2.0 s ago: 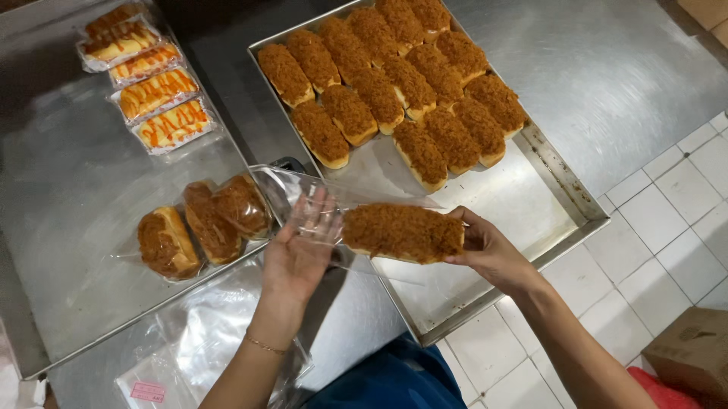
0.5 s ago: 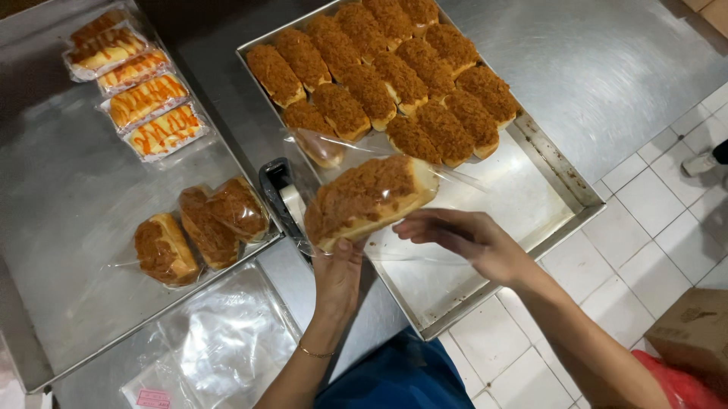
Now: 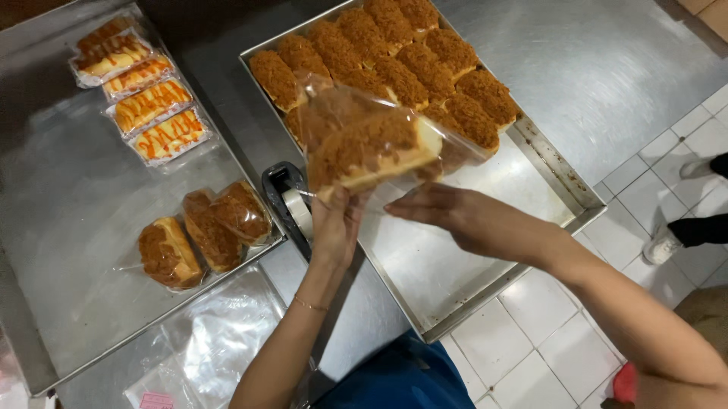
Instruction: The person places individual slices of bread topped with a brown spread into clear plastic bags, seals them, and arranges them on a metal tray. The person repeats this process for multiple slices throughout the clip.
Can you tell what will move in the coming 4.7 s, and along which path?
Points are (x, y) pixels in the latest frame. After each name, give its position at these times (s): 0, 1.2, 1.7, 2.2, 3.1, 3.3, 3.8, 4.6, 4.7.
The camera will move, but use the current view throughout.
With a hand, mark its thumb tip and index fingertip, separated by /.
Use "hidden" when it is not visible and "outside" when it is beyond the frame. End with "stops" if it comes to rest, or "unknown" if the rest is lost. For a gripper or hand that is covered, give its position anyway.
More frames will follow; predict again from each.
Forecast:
bread bun with brown floss topping: (373, 153) (331, 149) (356, 234) (353, 293) (351, 302) (355, 321) (351, 305) (323, 314) (322, 318)
clear plastic bag: (375, 148) (345, 149) (351, 219) (351, 281) (349, 297) (352, 311) (355, 293) (323, 314) (322, 318)
left hand: (342, 193)/(336, 172) (327, 200)/(266, 197) (363, 319)/(324, 310) (342, 348)/(329, 296) (344, 347)/(361, 286) (351, 368)/(363, 292) (335, 306)/(382, 305) (308, 289)/(368, 315) (314, 297)/(368, 328)
right hand: (449, 222)/(386, 218) (391, 262)/(394, 230) (401, 314)/(407, 241) (400, 324)/(391, 278) (398, 324)/(385, 300) (399, 290)/(405, 237) (388, 235)/(371, 217) (359, 330)/(358, 320) (358, 339)/(366, 322)

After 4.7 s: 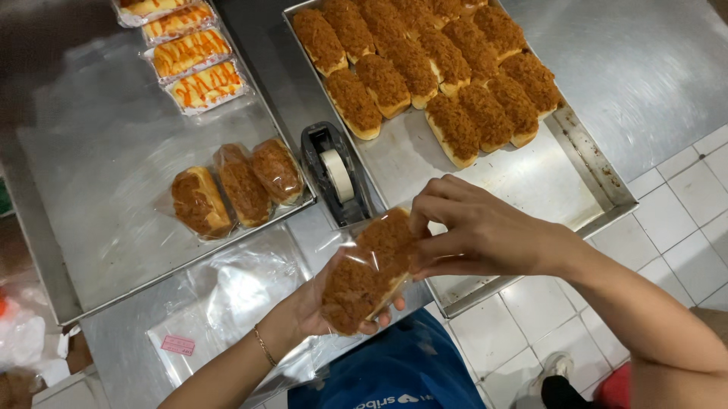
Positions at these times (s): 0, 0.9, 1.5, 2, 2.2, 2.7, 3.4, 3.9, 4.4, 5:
bread bun with brown floss topping: (367, 270) (258, 271) (234, 268) (230, 255) (240, 256) (236, 274) (238, 276) (266, 312) (253, 331) (265, 339)
clear plastic bag: (367, 270) (258, 268) (242, 265) (235, 250) (243, 253) (236, 271) (241, 272) (266, 312) (253, 324) (266, 335)
left hand: (354, 253)/(404, 289) (284, 294)/(256, 256) (236, 297)/(211, 270) (240, 275)/(211, 256) (255, 272)/(220, 254) (249, 304)/(232, 266) (251, 308)/(244, 274) (274, 361)/(212, 346) (249, 292)/(254, 286) (281, 303)/(269, 307)
right hand: (417, 286)/(421, 273) (292, 296)/(301, 295) (356, 228)/(362, 229) (396, 255)/(401, 257) (354, 276)/(355, 272) (274, 302)/(304, 244) (260, 332)/(277, 269) (287, 277)/(259, 282) (267, 301)/(265, 292) (280, 308)/(289, 307)

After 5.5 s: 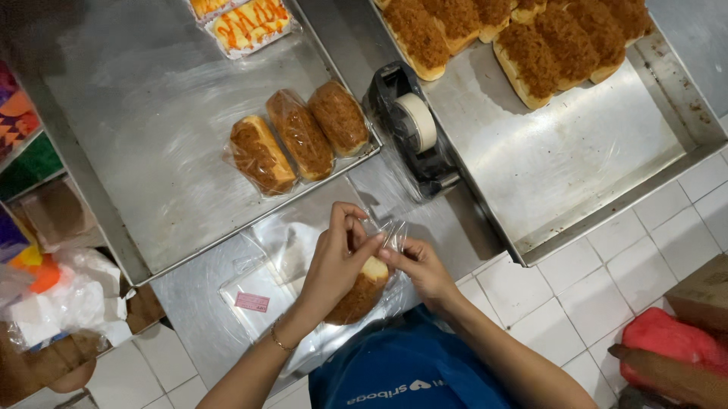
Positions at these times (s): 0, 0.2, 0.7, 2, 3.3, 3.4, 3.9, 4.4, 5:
bread bun with brown floss topping: (358, 291) hidden hidden hidden (333, 329) (329, 331) (322, 322) (297, 312) (281, 316)
clear plastic bag: (364, 284) (395, 248) (397, 277) hidden (331, 323) (327, 324) (325, 318) (297, 312) (281, 316)
left hand: (382, 244)/(365, 226) (400, 274)/(390, 232) (369, 290)/(398, 243) (298, 323)/(354, 293) (344, 389)/(361, 382) (340, 386)/(358, 378) (357, 351)/(360, 351) (335, 320)/(332, 325) (243, 322)/(263, 321)
right hand: (377, 255)/(377, 261) (393, 250)/(386, 253) (405, 256)/(390, 257) (455, 188)/(463, 195) (356, 341)/(361, 353) (360, 344)/(361, 351) (353, 335)/(367, 342) (360, 325)/(331, 288) (314, 301)/(303, 264)

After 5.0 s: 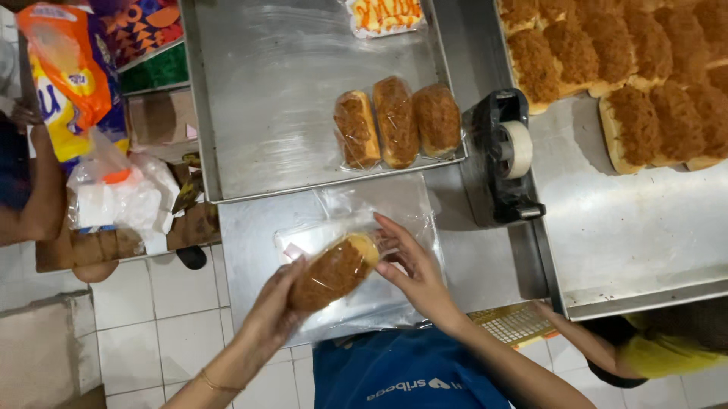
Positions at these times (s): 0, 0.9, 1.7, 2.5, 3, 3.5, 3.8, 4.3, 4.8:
bread bun with brown floss topping: (333, 272) (363, 263) (354, 271) (334, 316) (335, 315) (350, 316) (349, 307) (343, 290) (312, 241)
clear plastic bag: (333, 272) (365, 258) (354, 271) (334, 316) (336, 311) (351, 311) (350, 303) (343, 290) (312, 241)
left hand: (303, 262)/(314, 270) (373, 304)/(380, 252) (356, 302)/(361, 251) (347, 339)/(377, 330) (351, 345)/(388, 342) (372, 325)/(385, 321) (366, 319)/(382, 300) (352, 313)/(375, 285) (332, 263)/(321, 192)
right hand: (379, 266)/(376, 230) (383, 239)/(376, 238) (542, 218)/(546, 227) (461, 292)/(458, 301) (377, 318)/(385, 336) (378, 319)/(384, 330) (379, 328)/(392, 322) (390, 300)/(369, 259) (421, 271)/(425, 211)

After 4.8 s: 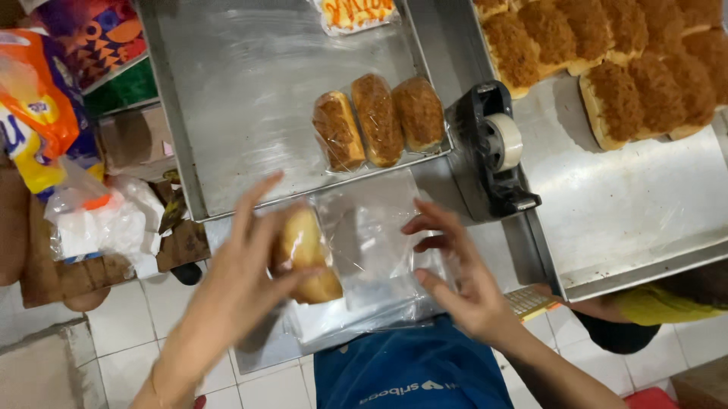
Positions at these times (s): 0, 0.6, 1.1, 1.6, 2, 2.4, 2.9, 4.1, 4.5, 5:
bread bun with brown floss topping: (305, 254) (308, 142) (297, 138) (306, 140) stops
clear plastic bag: (305, 254) (308, 142) (297, 138) (306, 140) stops
clear plastic bag: hidden hidden hidden hidden (371, 245) (380, 241) (375, 251) (389, 274) (384, 275) (373, 275)
left hand: (327, 280)/(307, 208) (319, 125)/(291, 105) (298, 164)/(274, 112) (322, 168)/(273, 119) (370, 321)/(372, 293) (361, 278)/(369, 260) (361, 260)/(371, 243) (330, 282)/(338, 283) (315, 262)/(332, 248) (313, 273)/(320, 270)
right hand: (419, 277)/(416, 217) (321, 165)/(347, 112) (339, 149)/(356, 102) (341, 160)/(350, 119) (413, 285)/(408, 276) (379, 316)/(370, 300) (400, 302)/(390, 288) (450, 245)/(463, 245) (462, 263)/(441, 265) (415, 278)/(388, 293)

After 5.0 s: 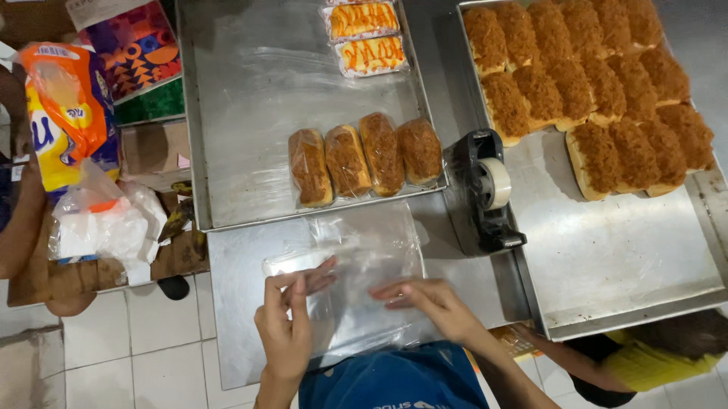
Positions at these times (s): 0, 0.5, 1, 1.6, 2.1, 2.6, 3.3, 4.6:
clear plastic bag: (364, 298) (419, 318) (409, 354) (402, 358) (195, 296) (224, 230) (258, 229) (244, 225)
left hand: (307, 290)/(314, 289) (365, 304)/(393, 304) (304, 371)/(351, 390) (318, 326)/(350, 306) (151, 304)/(156, 274) (210, 195)/(226, 175) (239, 186)/(258, 172) (217, 196)/(233, 178)
right hand: (403, 304)/(376, 318) (402, 350)/(365, 335) (353, 389)/(328, 365) (337, 374)/(355, 334) (362, 237)/(369, 210) (329, 192)/(367, 152) (362, 199)/(400, 178) (405, 204)/(418, 198)

